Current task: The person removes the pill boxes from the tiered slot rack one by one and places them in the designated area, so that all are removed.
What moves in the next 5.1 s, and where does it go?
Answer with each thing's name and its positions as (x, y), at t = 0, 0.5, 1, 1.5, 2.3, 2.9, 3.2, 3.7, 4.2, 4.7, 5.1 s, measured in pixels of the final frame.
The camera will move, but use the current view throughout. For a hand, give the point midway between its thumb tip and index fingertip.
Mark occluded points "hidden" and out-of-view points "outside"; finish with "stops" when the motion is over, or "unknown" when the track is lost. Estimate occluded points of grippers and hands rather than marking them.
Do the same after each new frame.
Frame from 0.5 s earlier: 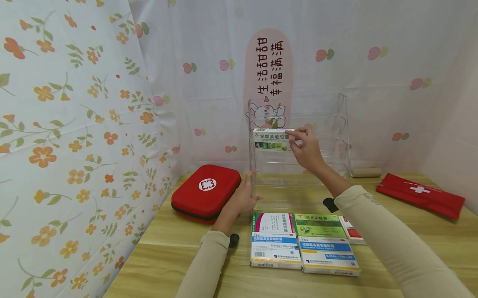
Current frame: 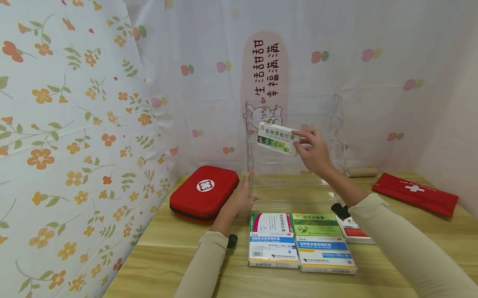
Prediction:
white and green pill box: (278, 139) (286, 149) (300, 163) (319, 177) (346, 205) (368, 226) (382, 238) (396, 256) (389, 257) (387, 258) (383, 259)
right hand: (296, 138) (309, 147) (321, 163) (335, 175) (364, 201) (386, 221) (400, 231) (415, 245) (408, 248) (411, 259) (409, 263)

